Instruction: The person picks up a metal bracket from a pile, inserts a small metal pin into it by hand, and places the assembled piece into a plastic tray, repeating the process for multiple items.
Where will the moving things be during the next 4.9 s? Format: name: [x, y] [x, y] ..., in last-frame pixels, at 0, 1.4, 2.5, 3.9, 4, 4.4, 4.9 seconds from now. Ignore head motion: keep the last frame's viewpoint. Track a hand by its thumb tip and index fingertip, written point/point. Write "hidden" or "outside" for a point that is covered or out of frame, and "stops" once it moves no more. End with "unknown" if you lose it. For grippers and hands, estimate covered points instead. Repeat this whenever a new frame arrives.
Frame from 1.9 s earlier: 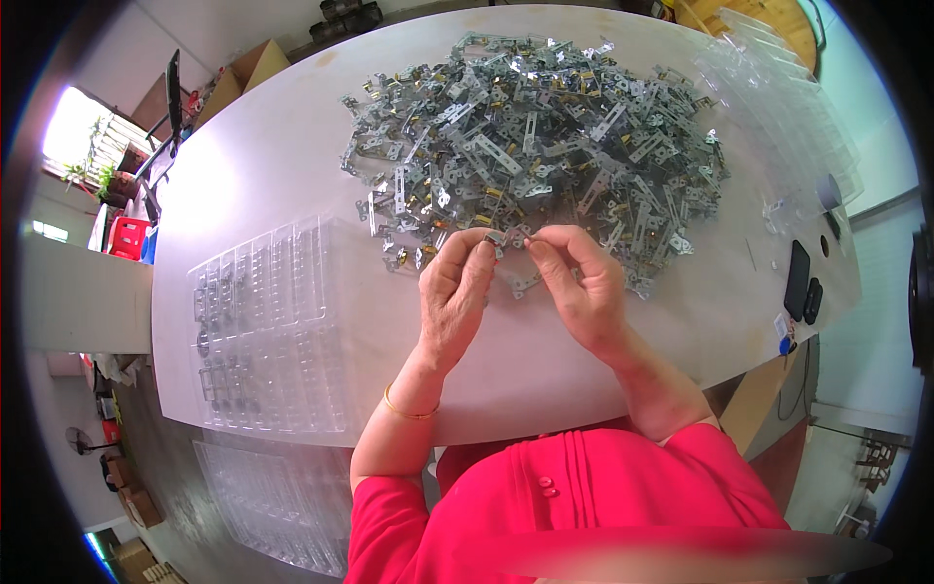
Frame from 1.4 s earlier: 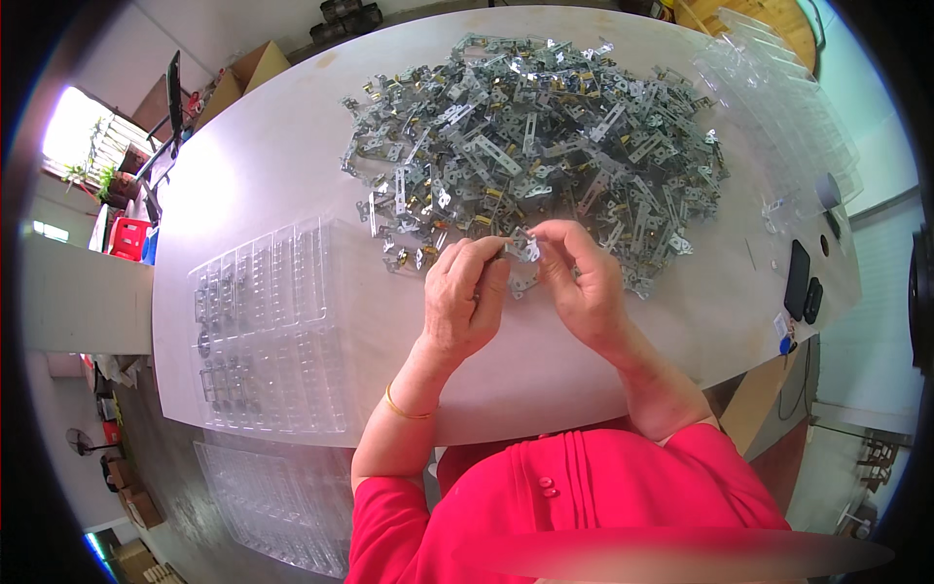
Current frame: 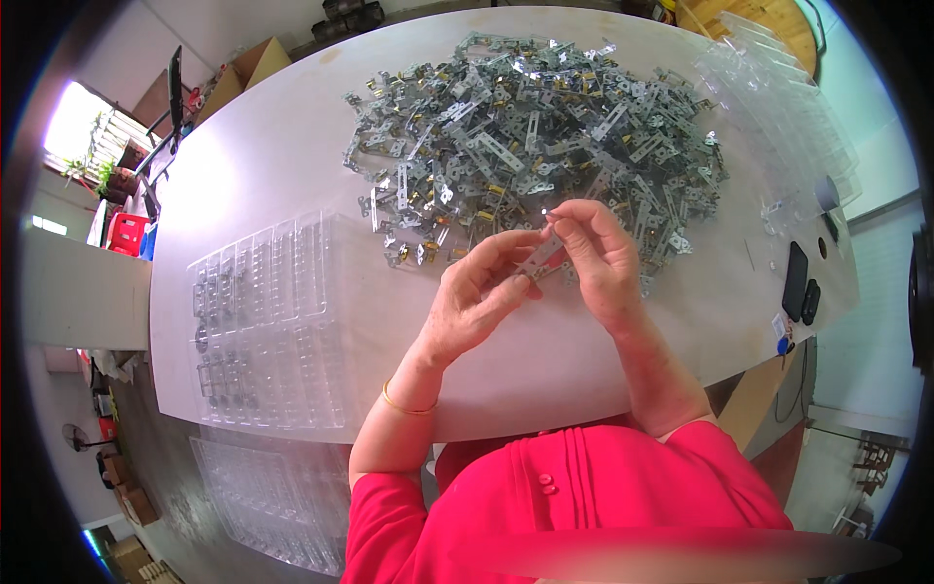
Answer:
small metal pin: [549, 218] hidden [596, 189] [470, 331] [470, 333] [469, 337] [455, 358]
slotted metal bracket: [540, 258] [517, 250] [574, 236] hidden hidden hidden hidden
right hand: [561, 225]/[552, 215] [538, 255]/[547, 257] [603, 203]/[594, 192] [483, 330]/[478, 325] [483, 330]/[478, 325] [482, 334]/[477, 329] [472, 355]/[464, 349]

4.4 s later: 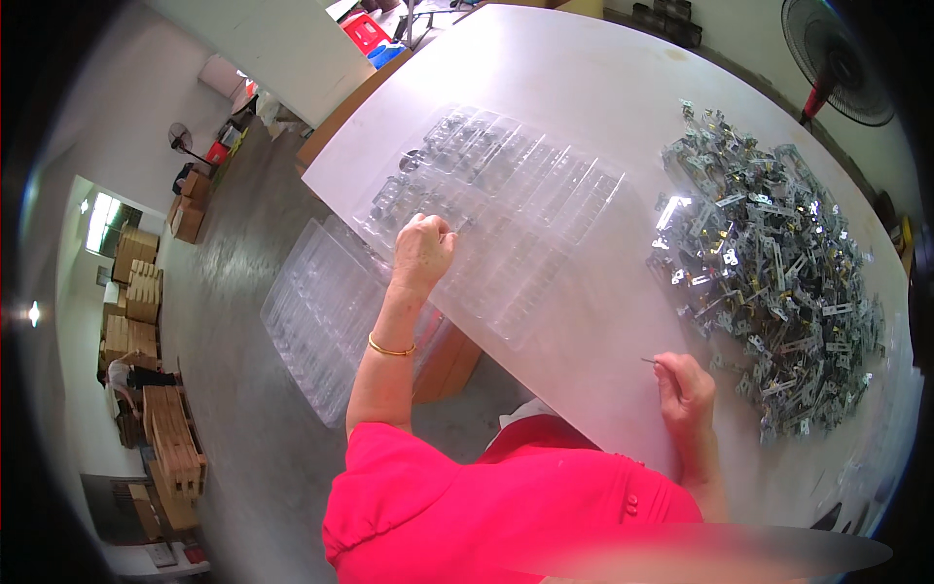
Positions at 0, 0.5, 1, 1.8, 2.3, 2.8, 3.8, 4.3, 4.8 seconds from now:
small metal pin: [649, 361] [632, 366] hidden hidden hidden [633, 363] [789, 237] [798, 243] [809, 250]
slotted metal bracket: hidden hidden hidden hidden hidden [740, 290] [758, 221] [779, 241] [792, 255]
left hand: [451, 235]/[444, 235] [515, 232]/[509, 227] [699, 349]/[705, 344] [719, 358]/[721, 355] [727, 344]/[727, 341] [742, 301]/[752, 275] [758, 232]/[759, 209] [756, 248]/[775, 223] [762, 269]/[792, 251]
right hand: [658, 367]/[661, 361] [641, 375]/[646, 367] [607, 388]/[600, 383] [607, 386]/[599, 377] [611, 382]/[609, 372] [643, 375]/[641, 364] [792, 246]/[796, 246] [797, 260]/[805, 249] [813, 263]/[816, 259]

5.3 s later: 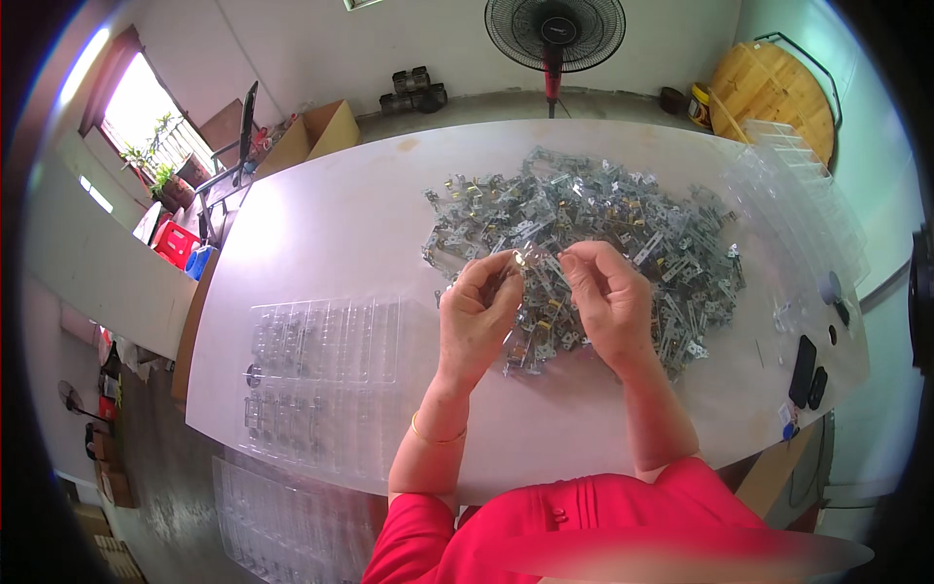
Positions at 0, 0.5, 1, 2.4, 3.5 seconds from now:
small metal pin: [559, 255] [555, 261] hidden [594, 235] [541, 275]
slotted metal bracket: [520, 263] [529, 260] [550, 272] [548, 255] [521, 281]
left hand: [517, 278]/[515, 261] [515, 277]/[511, 251] [530, 292]/[539, 260] [509, 287]/[515, 239] [514, 270]/[529, 282]
right hand: [570, 259]/[571, 258] [563, 271]/[568, 269] [577, 271]/[564, 261] [607, 239]/[596, 236] [556, 285]/[560, 280]

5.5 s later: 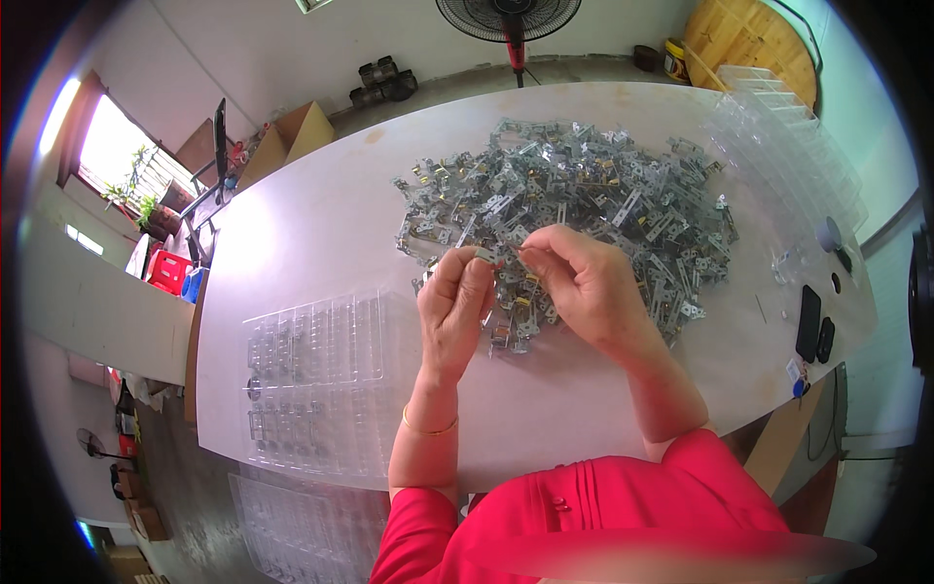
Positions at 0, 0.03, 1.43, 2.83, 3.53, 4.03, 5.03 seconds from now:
small metal pin: [515, 250] [515, 250] [533, 228] hidden hidden [563, 200] [463, 349]
slotted metal bracket: [489, 269] [489, 270] [524, 260] [511, 246] [545, 253] [546, 236] hidden
left hand: [478, 258]/[496, 265] [481, 260]/[496, 267] [520, 277]/[512, 251] [501, 264]/[498, 230] [529, 282]/[534, 254] [539, 269]/[527, 251] [306, 343]/[302, 348]
right hand: [532, 254]/[534, 251] [532, 254]/[535, 251] [544, 233]/[544, 235] [531, 259]/[538, 258] [560, 222]/[557, 215] [572, 210]/[562, 203] [481, 351]/[475, 339]

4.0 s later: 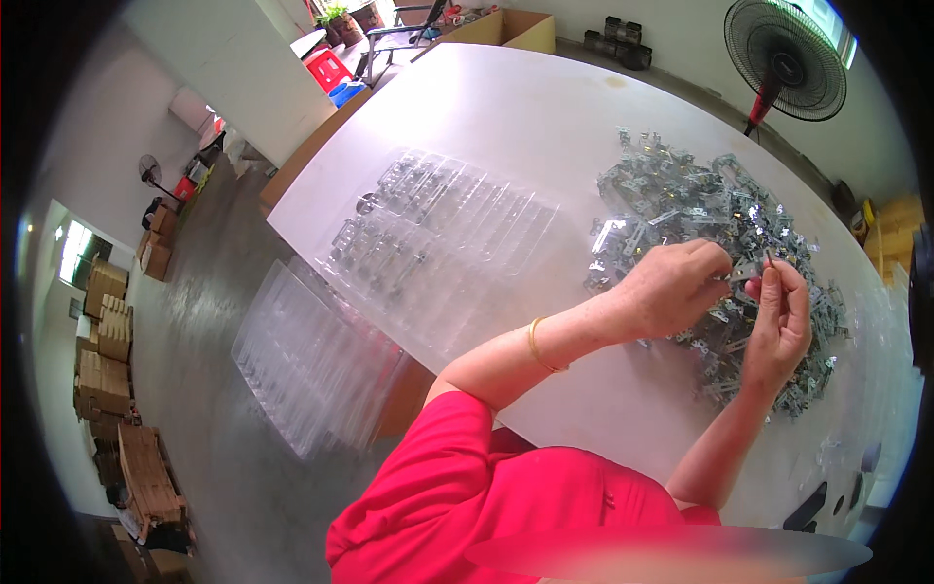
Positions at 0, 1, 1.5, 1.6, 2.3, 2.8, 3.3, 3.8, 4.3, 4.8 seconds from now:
small metal pin: [769, 258] [641, 304] [758, 280] [778, 281] [790, 296] [783, 293] [779, 290] [772, 288] [759, 278] [744, 270]
slotted metal bracket: hidden hidden hidden hidden hidden hidden hidden [621, 186] [658, 217] [695, 254]
left hand: [720, 291]/[723, 272] [451, 198]/[442, 199] [463, 191]/[453, 186] [501, 196]/[492, 191] [617, 236]/[608, 231] [624, 236]/[610, 228] [627, 221]/[617, 213] [634, 221]/[634, 216] [672, 238]/[679, 250] [688, 231]/[693, 253]
right hand: [770, 271]/[766, 260] [653, 316]/[658, 304] [764, 297]/[764, 289] [779, 300]/[780, 291] [790, 316]/[794, 305] [784, 314]/[790, 302] [779, 310]/[785, 301] [775, 310]/[780, 302] [763, 296]/[767, 292] [745, 281]/[749, 280]

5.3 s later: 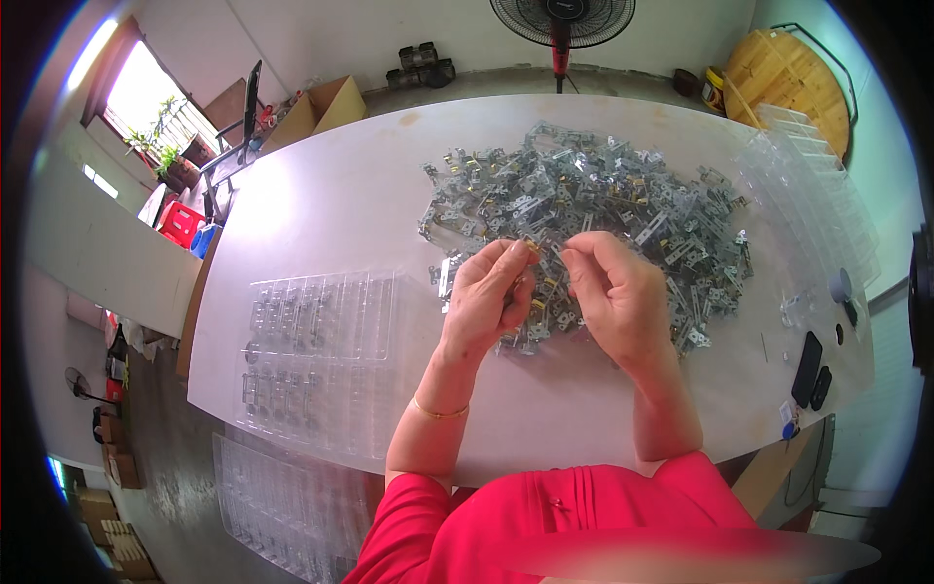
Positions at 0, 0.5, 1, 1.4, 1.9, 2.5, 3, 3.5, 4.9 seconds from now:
small metal pin: [559, 248] [557, 250] [555, 252] [567, 237] [551, 245] [553, 243] hidden hidden [600, 215]
slotted metal bracket: [528, 257] [541, 254] [544, 258] [556, 261] [511, 244] [526, 247] [547, 255] [566, 269] [534, 252]
left hand: [516, 242]/[533, 260] [529, 251]/[538, 266] [541, 262]/[540, 267] [554, 272]/[548, 275] [488, 236]/[516, 254] [500, 241]/[524, 259] [524, 253]/[537, 266] [551, 270]/[556, 283] [508, 258]/[524, 217]
right hand: [571, 256]/[575, 251] [569, 258]/[575, 240] [568, 259]/[571, 252] [576, 247]/[579, 238] [563, 254]/[566, 248] [566, 257]/[569, 251] [574, 259]/[571, 243] [584, 254]/[572, 264] [603, 226]/[592, 223]

